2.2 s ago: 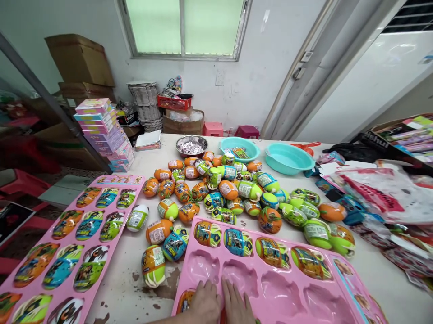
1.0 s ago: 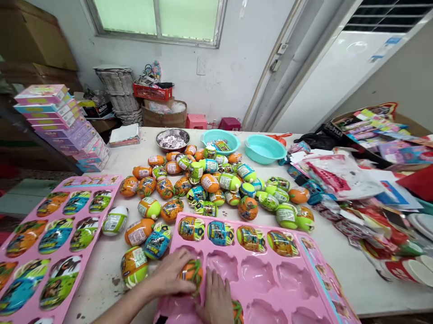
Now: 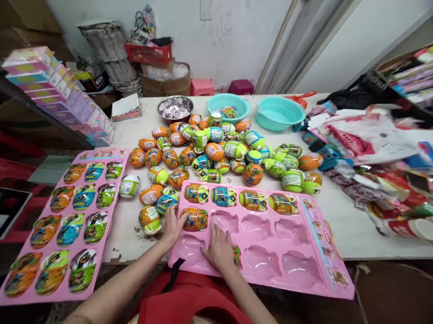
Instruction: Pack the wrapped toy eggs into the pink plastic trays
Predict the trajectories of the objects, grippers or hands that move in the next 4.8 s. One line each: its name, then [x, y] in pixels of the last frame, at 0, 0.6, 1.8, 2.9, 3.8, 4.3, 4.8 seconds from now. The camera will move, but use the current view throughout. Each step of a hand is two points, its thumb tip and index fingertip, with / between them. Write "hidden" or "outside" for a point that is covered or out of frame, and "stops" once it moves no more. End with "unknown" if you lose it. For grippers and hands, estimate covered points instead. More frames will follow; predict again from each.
pink plastic egg tray: [252, 232] [252, 232] [252, 232] [252, 232] [252, 232] [252, 232] [237, 238]
orange wrapped toy egg: [233, 257] [233, 257] [231, 226] [219, 224] stops
orange wrapped toy egg: [252, 175] [252, 175] [252, 175] [255, 176] [255, 229] [251, 231] [251, 231]
left hand: [187, 215]/[181, 207] [195, 222]/[185, 210] [243, 239]/[238, 222] [264, 183]/[254, 167] [272, 244]/[269, 228] [187, 176]/[176, 167] [188, 176]/[176, 166]
right hand: [205, 247]/[210, 225] [234, 243]/[240, 228] [231, 245]/[242, 235] [247, 248]/[263, 239] [263, 247]/[271, 242] [280, 264]/[292, 259] [316, 249]/[319, 258]

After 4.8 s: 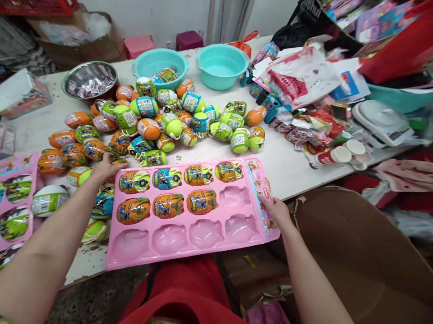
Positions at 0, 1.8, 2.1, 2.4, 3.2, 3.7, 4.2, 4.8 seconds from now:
orange wrapped toy egg: [115, 166] [230, 191] stops
orange and green toy egg: [80, 176] [89, 177] [73, 166] [117, 245] [135, 242] [134, 247] [139, 246] [136, 241]
orange and green toy egg: [95, 231] [95, 231] [95, 231] [95, 231] [95, 231] [95, 231] [95, 231] [81, 242]
left hand: [126, 163]/[107, 156] [80, 185]/[89, 168] [82, 180]/[77, 160] [108, 258]/[122, 231] [124, 233]/[122, 227] [123, 245]/[121, 230] [127, 247]/[123, 235] [78, 236]/[70, 237]
right hand: [260, 196]/[265, 202] [239, 242]/[252, 232] [180, 248]/[187, 238] [137, 257]/[142, 233] [139, 240]/[147, 233] [145, 245]/[151, 244] [147, 244]/[156, 244] [132, 291]/[147, 275]

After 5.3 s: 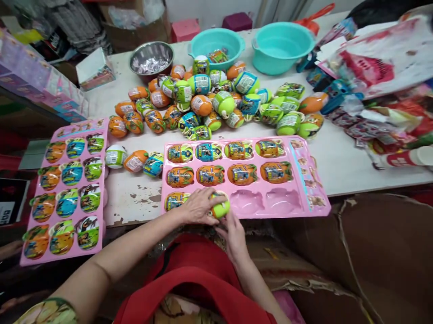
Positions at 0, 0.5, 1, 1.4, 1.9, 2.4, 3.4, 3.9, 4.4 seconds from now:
blue wrapped toy egg: [154, 165] [154, 165] [154, 165] [154, 165] [154, 159] [149, 162] [253, 197] stops
green wrapped toy egg: [290, 123] [290, 123] [290, 123] [290, 123] [290, 123] [290, 123] [290, 123] [299, 190] [287, 197]
left hand: [218, 224]/[224, 199] [224, 213]/[228, 201] [231, 214]/[226, 208] [219, 210]/[222, 193] [171, 166]/[166, 159] [160, 163]/[145, 148] [300, 146]/[295, 133] [334, 169]/[320, 169] [307, 211]/[306, 203]
right hand: [231, 213]/[226, 211] [230, 206]/[231, 210] [230, 206]/[230, 209] [226, 204]/[228, 207] [226, 209]/[229, 217] [258, 208]/[261, 214] [294, 216]/[279, 218] [363, 194]/[342, 187] [315, 202]/[305, 203]

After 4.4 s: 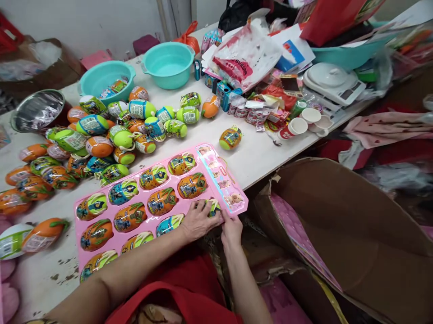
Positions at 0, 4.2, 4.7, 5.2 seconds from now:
right hand: [224, 209]/[225, 208] [203, 319]/[202, 307] outside outside

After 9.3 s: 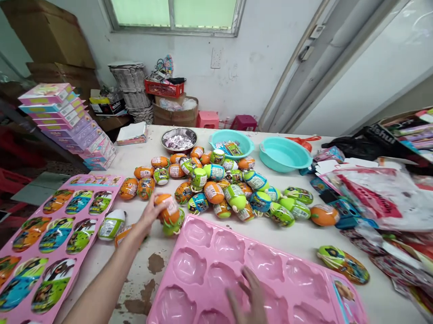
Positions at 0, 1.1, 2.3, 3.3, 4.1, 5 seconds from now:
orange wrapped toy egg: [167, 209] [199, 235] [199, 236] [195, 232] stops
orange wrapped toy egg: [184, 192] [184, 192] [184, 192] [179, 204] [233, 250] [225, 246]
left hand: [169, 202]/[164, 196] [200, 240]/[197, 224] unknown
right hand: [227, 290]/[243, 268] [205, 238]/[216, 223] [205, 241]/[213, 233] [211, 235]/[216, 225] [237, 262]/[239, 233] [235, 245]/[243, 243]

